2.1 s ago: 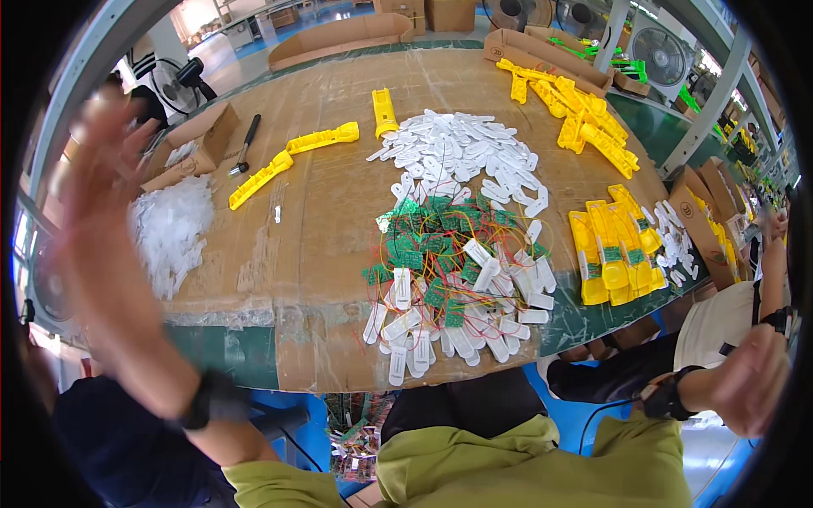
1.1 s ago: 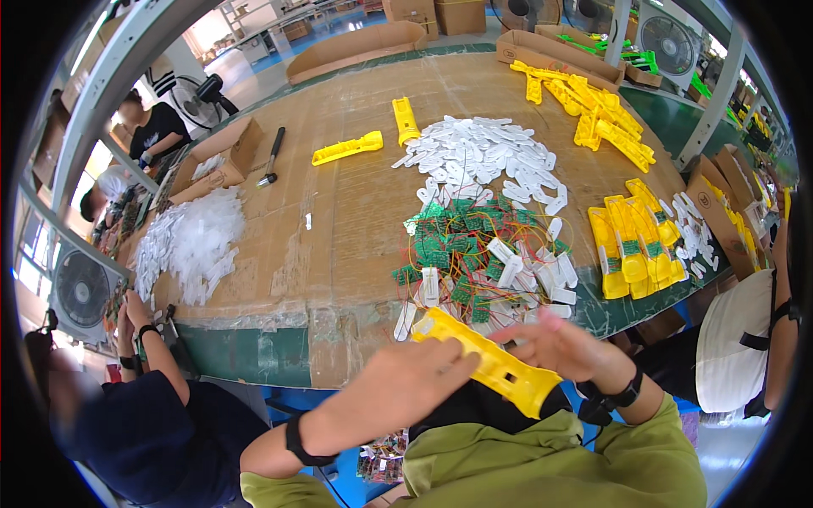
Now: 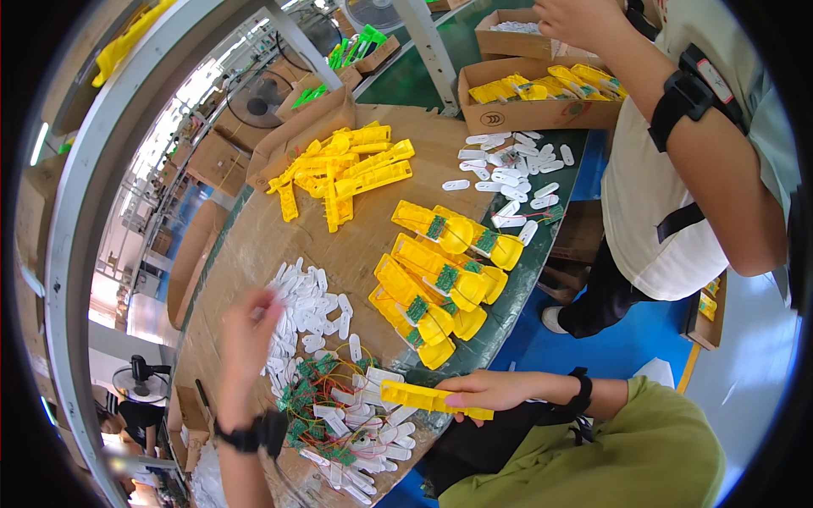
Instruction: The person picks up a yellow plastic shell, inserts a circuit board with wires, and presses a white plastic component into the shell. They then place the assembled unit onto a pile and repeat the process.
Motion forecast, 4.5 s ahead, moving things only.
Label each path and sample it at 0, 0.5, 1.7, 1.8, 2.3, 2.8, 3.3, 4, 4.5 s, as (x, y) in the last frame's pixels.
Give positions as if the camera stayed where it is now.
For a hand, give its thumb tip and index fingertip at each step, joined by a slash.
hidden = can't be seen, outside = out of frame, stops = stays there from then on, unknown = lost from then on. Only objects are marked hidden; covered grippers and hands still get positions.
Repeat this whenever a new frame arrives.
yellow plastic shell: (434, 400) (440, 400) (411, 341) (395, 341) (360, 414) (346, 450) (340, 456) outside outside
white oval plastic piece: hidden hidden (307, 298) (361, 400) (361, 470) (348, 498) (345, 493) outside outside
left hand: (279, 306)/(272, 295) (455, 199)/(442, 193) (299, 301)/(301, 290) (344, 403)/(343, 385) (360, 481)/(342, 463) outside/(343, 488) (361, 504)/(346, 485) outside outside
right hand: (447, 397)/(439, 404) (443, 398)/(435, 404) (442, 369)/(407, 367) (427, 386)/(384, 370) (389, 481)/(355, 446) outside/(347, 489) (364, 507)/(342, 486) (402, 476)/(402, 452) (494, 469)/(474, 440)

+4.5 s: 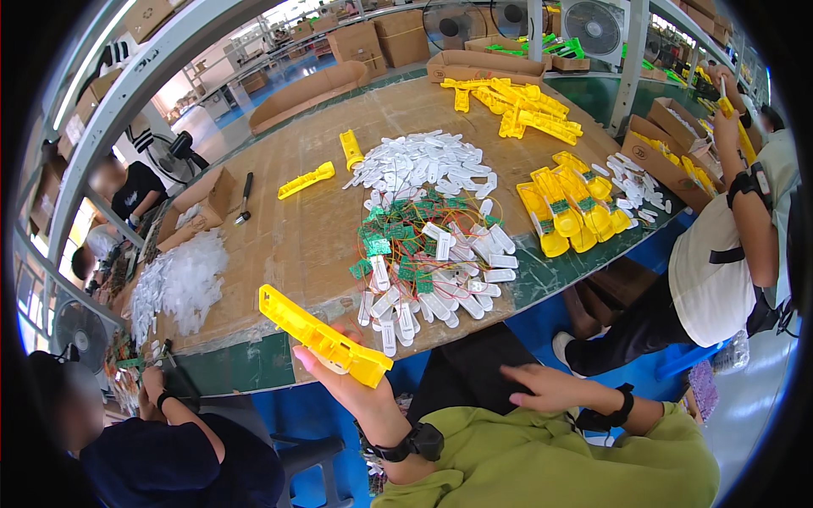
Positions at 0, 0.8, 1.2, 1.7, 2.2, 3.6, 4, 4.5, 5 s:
yellow plastic shell: (324, 337) (326, 351) (338, 349) (377, 404) (338, 397) (477, 351) (487, 357) (450, 383) (471, 365)
white oval plastic piece: (330, 364) hidden hidden hidden hidden hidden hidden hidden (490, 426)
green circuit board with wires and white tab: hidden (401, 213) (429, 204) (453, 377) (473, 376) (535, 372) (541, 377) (542, 383) (530, 399)
left hand: (293, 355)/(314, 326) (343, 344)/(335, 331) (366, 349)/(353, 330) (450, 404)/(415, 365) (399, 408)/(371, 367) (506, 375)/(505, 346) (523, 389)/(516, 354) (526, 393)/(504, 364) (470, 411)/(507, 352)
right hand: (514, 394)/(509, 360) (402, 222)/(403, 214) (438, 208)/(438, 186) (475, 379)/(465, 368) (493, 384)/(472, 366) (552, 391)/(566, 375) (558, 390)/(572, 381) (558, 387)/(561, 388) (550, 402)/(558, 400)

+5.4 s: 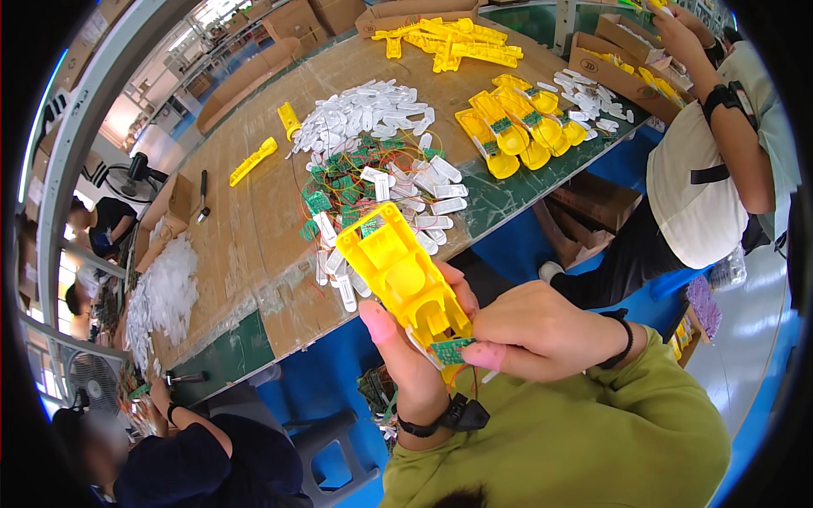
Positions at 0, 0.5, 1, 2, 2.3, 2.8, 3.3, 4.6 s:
yellow plastic shell: (406, 286) (405, 280) (405, 279) (469, 238) (480, 232) (478, 244) (478, 252) (462, 242)
white oval plastic piece: (422, 348) (419, 336) (415, 334) (451, 281) (457, 275) (453, 287) (449, 301) (445, 288)
green circuit board with wires and white tab: (452, 351) (446, 342) (441, 335) (472, 294) (479, 290) (476, 301) (472, 316) (476, 312)
left hand: (347, 309)/(446, 272) (352, 288)/(444, 267) (354, 283)/(443, 269) (437, 298)/(432, 284) (469, 315)/(451, 301) (465, 326)/(450, 313) (466, 333)/(436, 277) (464, 333)/(457, 298)
right hand: (474, 363)/(498, 350) (466, 354)/(492, 344) (460, 337)/(463, 321) (486, 295)/(456, 271) (495, 293)/(462, 267) (492, 303)/(457, 271) (487, 318)/(456, 282) (489, 314)/(460, 265)

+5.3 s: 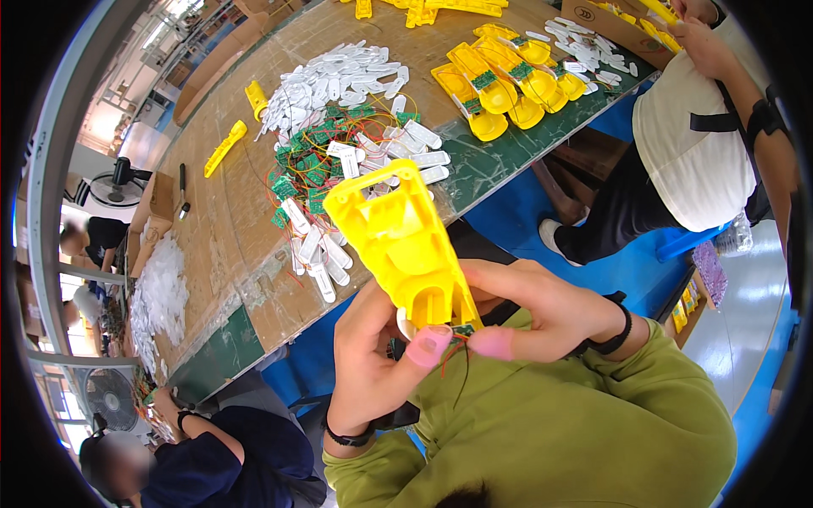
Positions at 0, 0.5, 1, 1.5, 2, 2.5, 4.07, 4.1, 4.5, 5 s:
yellow plastic shell: (404, 250) (399, 249) (426, 205) (441, 207) (457, 217) (428, 225) (446, 264) (448, 265) (488, 284) (495, 261)
white oval plastic piece: (404, 323) (407, 319) (415, 278) (423, 265) (443, 287) (432, 289) (441, 308) (442, 308) (471, 324) (480, 299)
green circuit board with wires and white tab: (461, 331) (461, 322) (451, 292) (455, 281) (459, 294) hidden hidden hidden hidden hidden
left hand: (444, 334)/(430, 276) (447, 323)/(428, 268) (430, 310)/(409, 254) (431, 299)/(415, 276) (455, 309)/(435, 289) (443, 304)/(423, 285) (455, 312)/(424, 286) (456, 313)/(427, 286) (484, 338)/(467, 307) (494, 312)/(480, 281)
right hand: (474, 345)/(428, 270) (475, 327)/(436, 257) (479, 289)/(444, 226) (474, 284)/(446, 223) (467, 294)/(454, 230) (457, 296)/(447, 237) (495, 216)/(481, 253) (497, 217)/(483, 253) (507, 231)/(499, 222) (519, 208)/(487, 228)

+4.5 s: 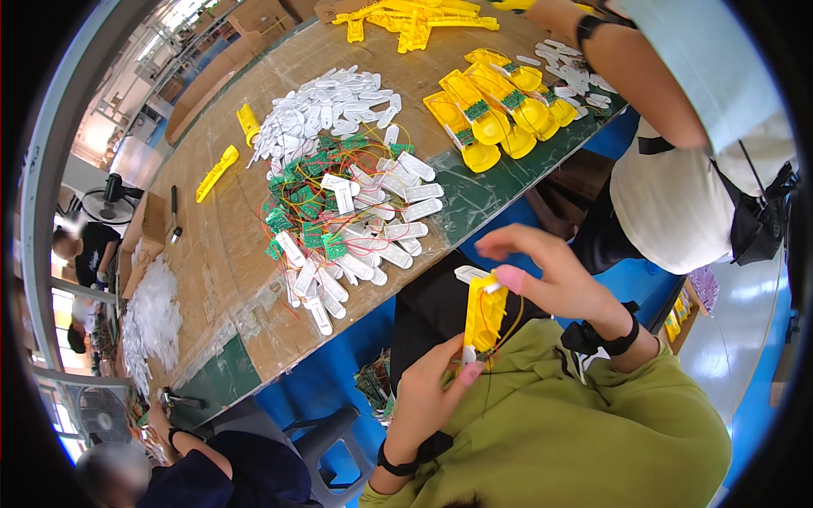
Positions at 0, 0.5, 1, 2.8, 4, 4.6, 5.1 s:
yellow plastic shell: (484, 315) (492, 290) (498, 93) (465, 79) stops
white oval plastic piece: (469, 354) (476, 331) (479, 93) hidden hidden hidden hidden
green circuit board with wires and white tab: hidden hidden (497, 99) hidden (472, 77) stops
yellow plastic shell: (405, 36) (405, 36) (405, 36) (409, 40) (329, 87) (324, 99) (343, 101)
white oval plastic piece: hidden hidden hidden hidden (291, 98) (295, 111) (310, 113)
left hand: (481, 367)/(464, 338) (490, 342)/(476, 312) (495, 98)/(485, 105) (335, 101)/(331, 104) (277, 116)/(279, 102) (285, 134)/(284, 120) (306, 133)/(306, 124)
right hand: (502, 266)/(494, 255) (514, 244)/(482, 262) (582, 146)/(551, 149) (411, 48)/(416, 45) (354, 14)/(351, 47) (341, 22)/(341, 64) (349, 25)/(349, 63)

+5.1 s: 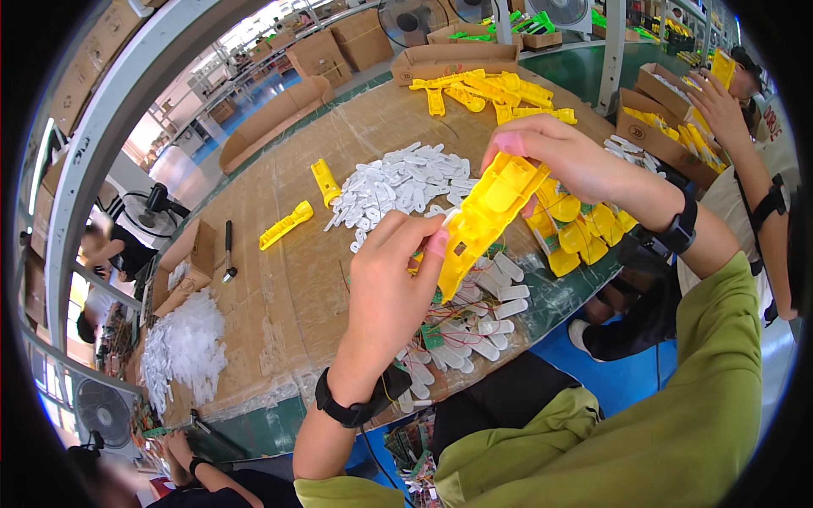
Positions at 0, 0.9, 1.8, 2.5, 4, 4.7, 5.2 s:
yellow plastic shell: (488, 218) (428, 179) (366, 239) (391, 316) (469, 386) (464, 416) (469, 369)
white oval plastic piece: (448, 218) (406, 190) (343, 258) (387, 371) (479, 441) (489, 457) (482, 433)
green circuit board with wires and white tab: hidden hidden (437, 294) (449, 333) (551, 399) (560, 395) (523, 438)
left hand: (443, 238)/(441, 227) (409, 201)/(423, 189) (361, 271)/(359, 254) (448, 361)/(415, 316) (544, 434)/(519, 388) (556, 424)/(519, 399) (423, 422)/(499, 350)
right hand: (501, 141)/(488, 175) (445, 361)/(420, 321) (472, 310)/(438, 294) (495, 359)/(463, 336) (570, 395)/(578, 387) (578, 392)/(580, 397) (541, 444)/(560, 431)

